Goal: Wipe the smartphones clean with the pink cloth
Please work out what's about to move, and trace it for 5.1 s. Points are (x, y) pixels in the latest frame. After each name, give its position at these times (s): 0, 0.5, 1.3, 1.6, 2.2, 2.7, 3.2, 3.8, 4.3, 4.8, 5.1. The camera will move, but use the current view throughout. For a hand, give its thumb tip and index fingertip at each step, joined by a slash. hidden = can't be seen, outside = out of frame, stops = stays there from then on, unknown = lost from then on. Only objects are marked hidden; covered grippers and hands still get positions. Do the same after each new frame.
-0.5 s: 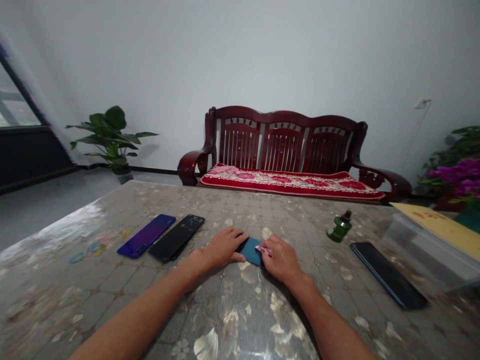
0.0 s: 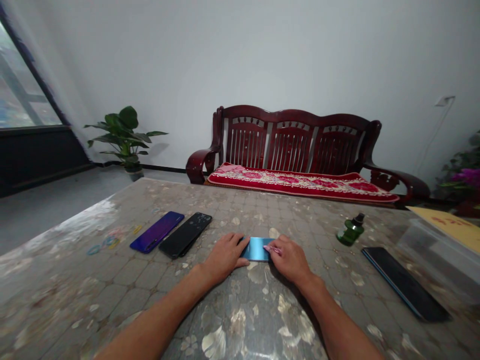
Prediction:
smartphone with light blue back: (257, 249) (257, 249) (258, 246) (256, 240) (256, 239) (256, 240) (253, 234) (245, 228) (248, 228) stops
small pink cloth: (271, 249) (270, 247) (281, 238) (276, 237) (284, 230) (280, 226) (278, 230) (279, 227) (273, 226) (271, 229) (265, 235)
left hand: (249, 263)/(250, 240) (247, 265)/(250, 241) (245, 259)/(249, 245) (247, 248)/(247, 244) (243, 249)/(246, 244) (244, 234)/(246, 233) (228, 210)/(243, 209) (233, 217)/(242, 211) (234, 221)/(242, 216) (235, 223)/(244, 216) (235, 223)/(247, 215)
right hand: (269, 245)/(268, 251) (271, 244)/(271, 252) (279, 236)/(276, 239) (272, 234)/(268, 235) (282, 225)/(279, 225) (280, 221)/(278, 219) (275, 222)/(277, 224) (279, 218)/(279, 220) (270, 224)/(266, 222) (269, 229)/(263, 225) (267, 234)/(259, 228)

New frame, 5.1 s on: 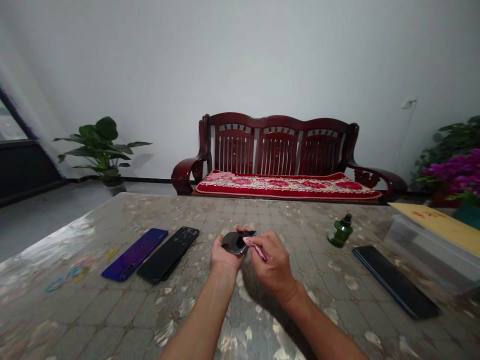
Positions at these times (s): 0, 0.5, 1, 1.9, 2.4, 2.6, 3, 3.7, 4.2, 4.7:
smartphone with light blue back: (239, 242) (238, 242) (237, 242) (266, 283) (277, 273) (273, 276) (264, 273) (251, 272) stops
small pink cloth: (255, 247) (260, 243) (262, 243) (274, 237) (282, 237) (282, 238) (276, 241) (273, 252) (254, 256) (249, 256)
left hand: (224, 236)/(236, 225) (224, 237)/(236, 226) (221, 231)/(239, 224) (277, 246)/(275, 260) (289, 305)/(267, 249) (279, 313)/(268, 260) (257, 304)/(260, 257) (237, 299)/(239, 257) (232, 292)/(234, 257) (234, 288)/(237, 253)
right hand: (257, 245)/(248, 240) (259, 245)/(249, 240) (261, 243)/(252, 240) (270, 234)/(270, 231) (278, 234)/(279, 232) (277, 234)/(279, 232) (271, 240)/(271, 237) (274, 251)/(271, 255) (254, 257)/(253, 261) (251, 255)/(249, 259)

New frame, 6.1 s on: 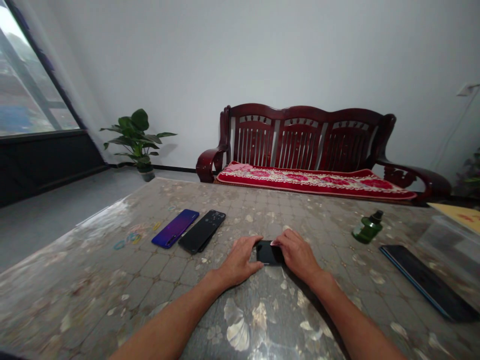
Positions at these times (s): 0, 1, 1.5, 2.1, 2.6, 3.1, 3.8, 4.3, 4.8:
small pink cloth: (274, 243) (277, 246) (290, 252) (291, 251) (291, 256) (272, 259) (294, 241) (289, 241) (286, 242)
right hand: (282, 242)/(274, 246) (287, 248)/(277, 250) (297, 254)/(288, 254) (299, 254)/(290, 254) (299, 259)/(289, 259) (284, 262)/(273, 262) (296, 242)/(289, 245) (292, 245)/(283, 246) (289, 244)/(281, 245)

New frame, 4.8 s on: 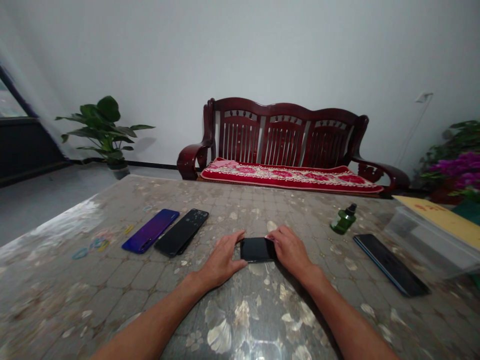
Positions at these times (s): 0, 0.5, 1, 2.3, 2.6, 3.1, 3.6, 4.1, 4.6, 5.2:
small pink cloth: (270, 238) (254, 243) hidden (274, 240) (273, 242) (273, 243) (276, 247) (274, 246) stops
left hand: (243, 263)/(245, 233) (242, 264)/(245, 232) (242, 261)/(243, 230) (242, 261)/(245, 234) (242, 262)/(245, 235) (242, 262)/(247, 239) (242, 262)/(248, 243) stops
right hand: (273, 240)/(265, 242) (260, 243)/(254, 245) (251, 258)/(245, 258) (277, 241)/(277, 244) (278, 245)/(276, 246) (279, 249)/(272, 249) (286, 251)/(273, 250) (284, 251)/(276, 256) (276, 247)/(277, 249) (279, 246)/(278, 248)

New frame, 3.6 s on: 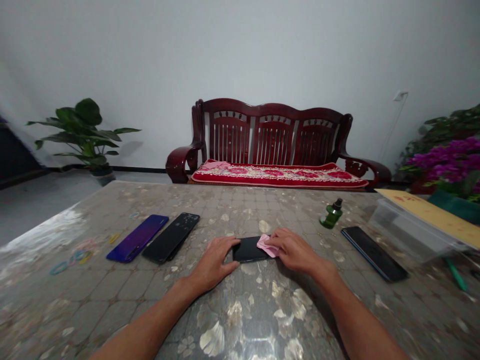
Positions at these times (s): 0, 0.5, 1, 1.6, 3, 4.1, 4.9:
small pink cloth: (267, 245) (265, 245) (264, 243) (266, 241) (246, 242) (241, 254) (265, 244)
left hand: (234, 263)/(240, 243) (235, 262)/(240, 244) (235, 263)/(240, 244) (235, 263)/(241, 243) (235, 263)/(238, 236) stops
right hand: (277, 248)/(264, 249) (275, 249)/(267, 254) (267, 245)/(268, 247) (270, 244)/(270, 246) (252, 243)/(249, 245) (248, 256)/(244, 257) (268, 245)/(265, 249)

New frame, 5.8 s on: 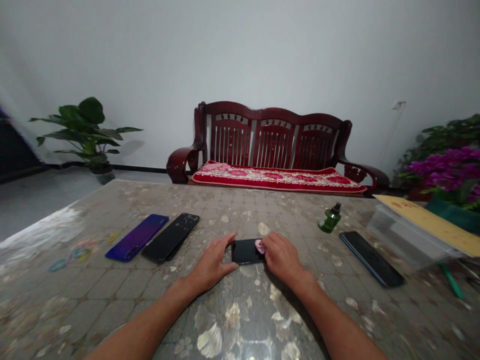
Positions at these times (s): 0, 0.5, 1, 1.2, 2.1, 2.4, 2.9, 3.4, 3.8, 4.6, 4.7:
smartphone with light blue back: (253, 251) (253, 251) (253, 251) (252, 251) (255, 250) (256, 250) (256, 250) (253, 251) (253, 250) (254, 238) (254, 237)
small pink cloth: (260, 246) (255, 245) (248, 247) (253, 242) (240, 246) (237, 251) (241, 258) (258, 248) (267, 243) (285, 225) (282, 224)
left hand: (234, 264)/(237, 236) (233, 265)/(237, 236) (235, 265)/(236, 236) (234, 265)/(236, 236) (235, 265)/(236, 236) (235, 265)/(236, 236) (236, 264)/(237, 236) (234, 264)/(239, 240) (235, 263)/(242, 247) (240, 244)/(237, 246) (241, 245)/(237, 248)
right hand: (264, 247)/(261, 250) (258, 246)/(256, 249) (253, 248)/(250, 251) (256, 242)/(253, 245) (247, 248)/(241, 250) (243, 253)/(238, 256) (250, 258)/(242, 260) (266, 248)/(257, 249) (274, 245)/(266, 245) (287, 227)/(282, 223) (286, 227)/(279, 223)

